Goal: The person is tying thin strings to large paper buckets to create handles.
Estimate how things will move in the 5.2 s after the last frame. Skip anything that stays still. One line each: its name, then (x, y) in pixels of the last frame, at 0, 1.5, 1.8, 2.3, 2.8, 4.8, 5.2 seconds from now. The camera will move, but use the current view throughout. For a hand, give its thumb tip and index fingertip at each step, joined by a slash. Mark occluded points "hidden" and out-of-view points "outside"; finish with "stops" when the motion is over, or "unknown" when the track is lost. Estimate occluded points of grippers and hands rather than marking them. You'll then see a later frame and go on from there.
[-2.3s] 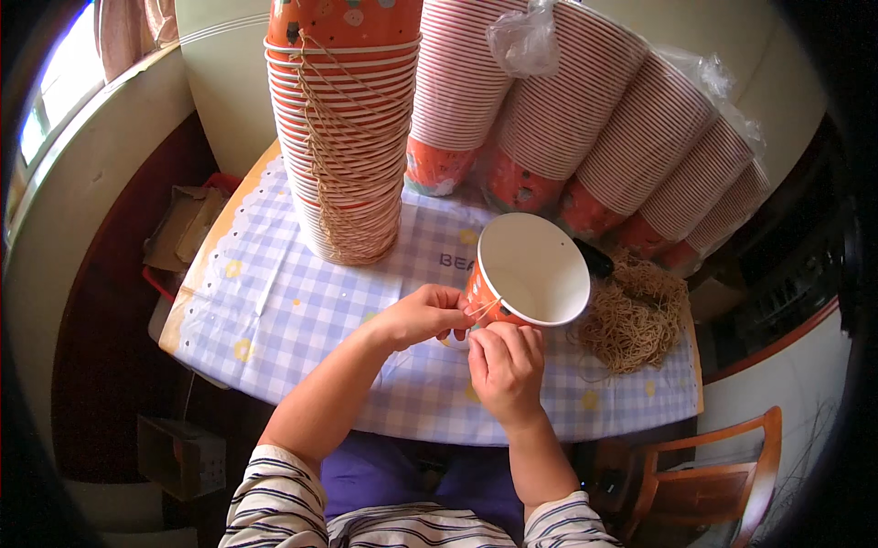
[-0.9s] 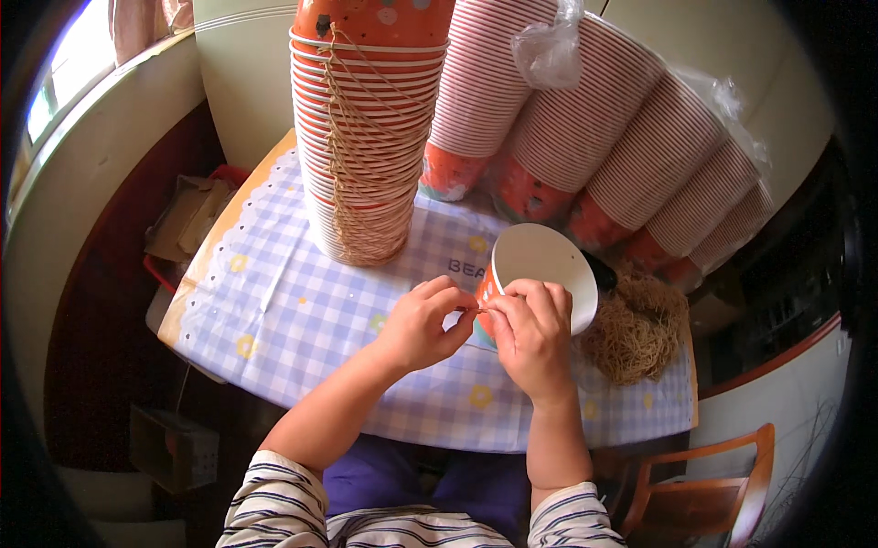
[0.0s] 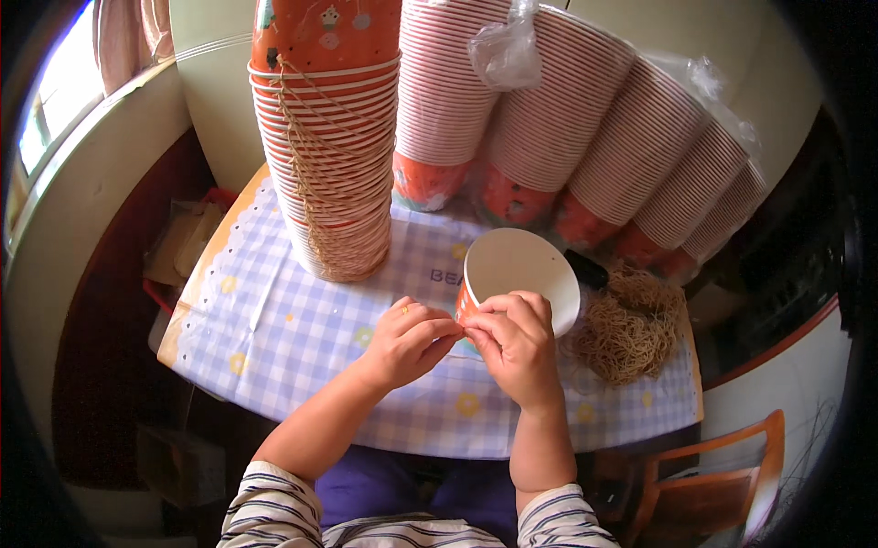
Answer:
thin tan string: (464, 326) (466, 354) (473, 357) (477, 344) (474, 346) (468, 336) (462, 338)
left hand: (456, 335)/(456, 327) (465, 360)/(459, 351) (467, 364)/(461, 353) (471, 354)/(466, 338) (468, 356)/(467, 343) (449, 348)/(446, 345) (436, 335)/(446, 330)
right hand: (472, 330)/(479, 322) (474, 364)/(484, 354) (477, 359)/(486, 354) (484, 340)/(491, 338) (479, 343)/(488, 338) (476, 336)/(462, 331) (465, 342)/(455, 337)

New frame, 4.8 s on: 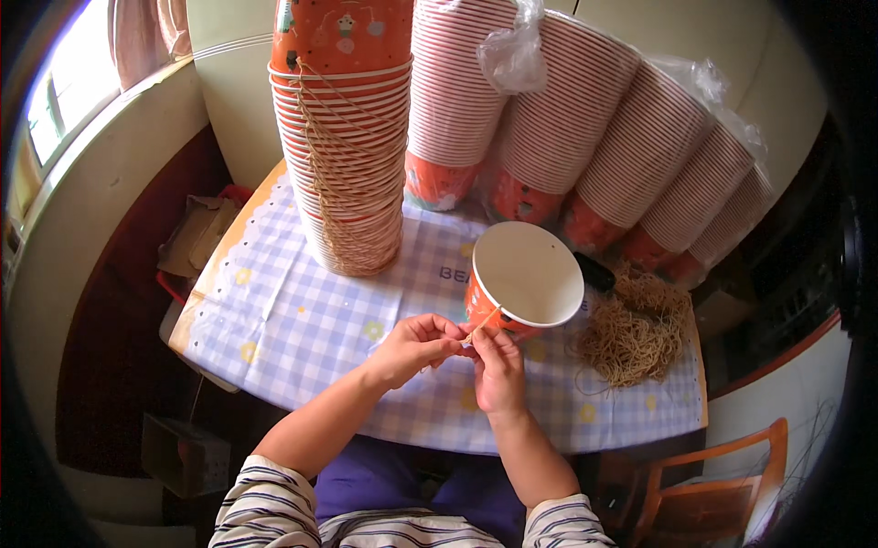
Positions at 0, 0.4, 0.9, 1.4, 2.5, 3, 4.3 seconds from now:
left hand: (456, 342)/(454, 339) (445, 329)/(454, 325) (467, 356)/(473, 329) (462, 346)/(464, 334) (458, 345)/(451, 340) stops
right hand: (483, 332)/(469, 326) (472, 336)/(462, 332) (474, 339)/(465, 328) (477, 340)/(467, 332) (484, 335)/(474, 337) (465, 341)/(462, 335) (474, 334)/(464, 337)

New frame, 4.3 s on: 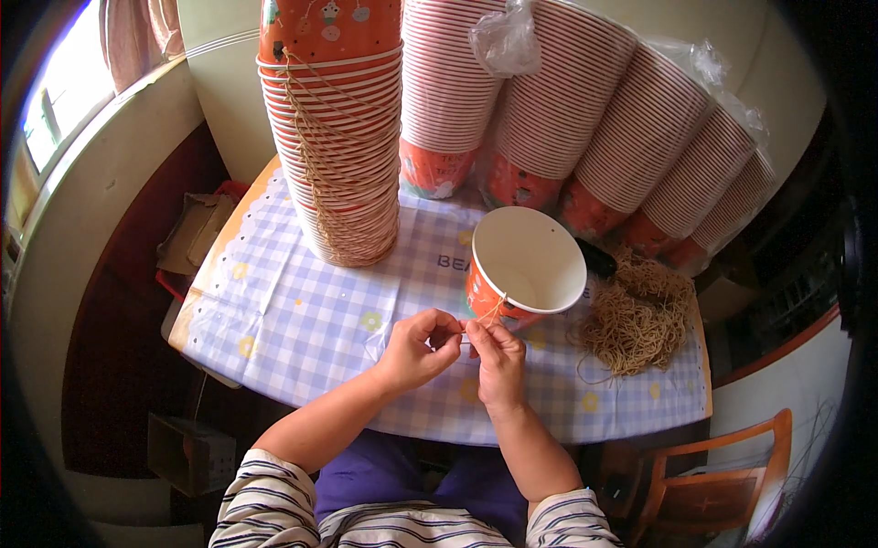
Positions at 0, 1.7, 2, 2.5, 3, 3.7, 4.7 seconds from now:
left hand: (457, 337)/(454, 332) (454, 331)/(450, 327) (453, 331)/(449, 327) (458, 337)/(459, 322) (454, 338)/(460, 314) (441, 332)/(456, 311) (454, 331)/(458, 319)

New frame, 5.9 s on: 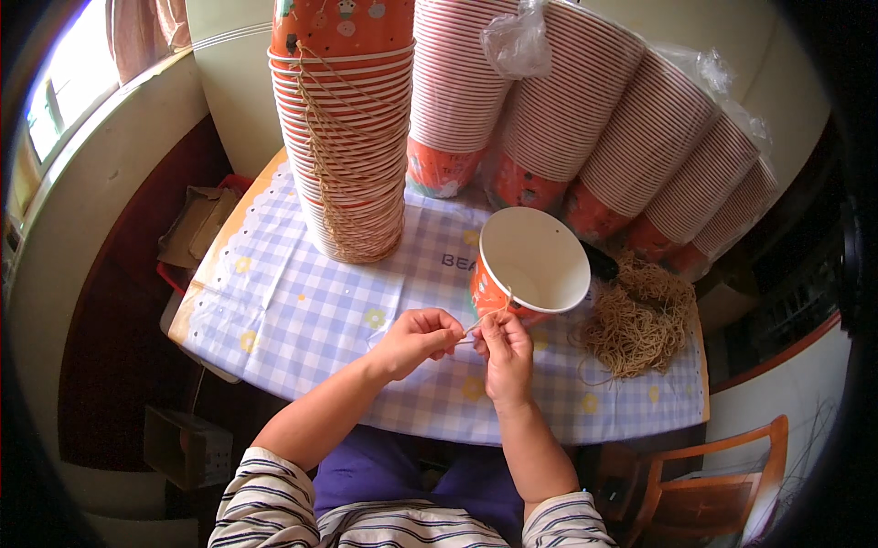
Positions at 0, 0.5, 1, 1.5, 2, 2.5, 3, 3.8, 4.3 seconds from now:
thin tan string: (471, 330) (466, 324) (467, 324) (465, 326) (467, 333) (469, 333) (462, 328) (473, 345) (475, 352)
left hand: (456, 332)/(460, 333) (456, 331)/(456, 331) (458, 336)/(456, 335) (455, 330)/(455, 332) (455, 329)/(463, 334) (459, 331)/(463, 338) (454, 330)/(456, 336) (455, 352)/(456, 358) (439, 390)/(439, 391)
right hand: (488, 317)/(479, 319) (472, 326)/(468, 325) (469, 328)/(468, 327) (483, 321)/(471, 323) (482, 323)/(473, 323) (481, 322)/(474, 326) (467, 328)/(464, 327) (482, 324)/(480, 324) (500, 315)/(496, 316)

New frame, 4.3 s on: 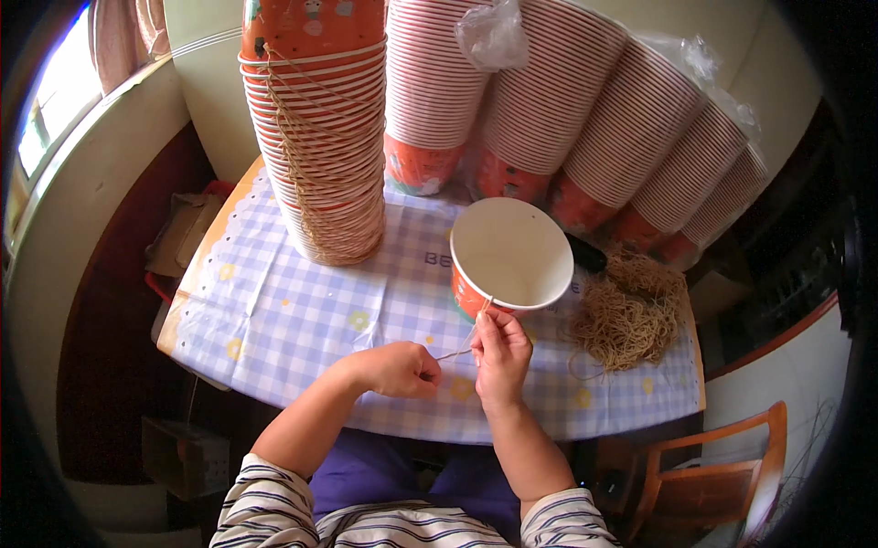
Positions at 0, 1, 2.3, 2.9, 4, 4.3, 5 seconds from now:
thin tan string: (461, 351) (467, 323) (459, 331) (451, 339) (450, 351) (477, 329) (457, 302)
left hand: (427, 390)/(427, 391) (469, 308)/(472, 306) (482, 300)/(482, 304) (486, 294)/(486, 299) (445, 290)/(465, 298) (468, 322)/(481, 334) (443, 303)/(445, 315)
right hand: (485, 313)/(481, 314) (465, 322)/(453, 325) (452, 331)/(442, 339) (443, 336)/(437, 353) (471, 329)/(464, 327) (523, 323)/(531, 316) (603, 284)/(590, 278)

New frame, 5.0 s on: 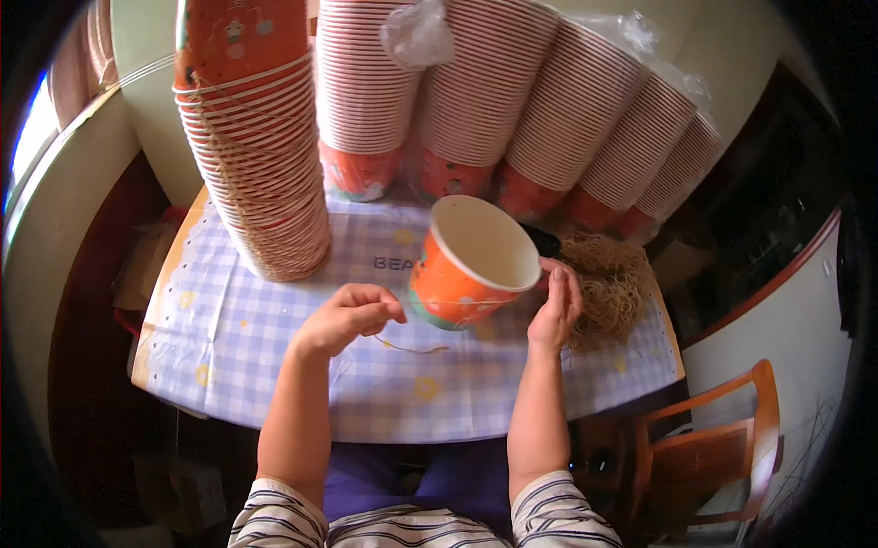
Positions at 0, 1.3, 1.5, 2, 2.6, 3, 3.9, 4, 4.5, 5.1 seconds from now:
thin tan string: (409, 304) (497, 340) (434, 358) (447, 345) (428, 337) (416, 332) (408, 354) (410, 356) (406, 350) (405, 348)
left hand: (395, 307)/(399, 319) (420, 367)/(425, 380) (424, 358)/(421, 374) (414, 320)/(413, 352) (429, 349)/(423, 369) (411, 317)/(419, 343) (398, 352)/(403, 362) (402, 356)/(403, 368) (397, 346)/(400, 357) (394, 341)/(401, 352)
right hand: (557, 269)/(544, 265) (425, 381)/(432, 346) (424, 372)/(432, 344) (474, 361)/(473, 362) (409, 362)/(408, 321) (426, 341)/(426, 327) (408, 362)/(408, 321) (403, 370)/(400, 323) (406, 356)/(408, 344) (411, 352)/(413, 345)

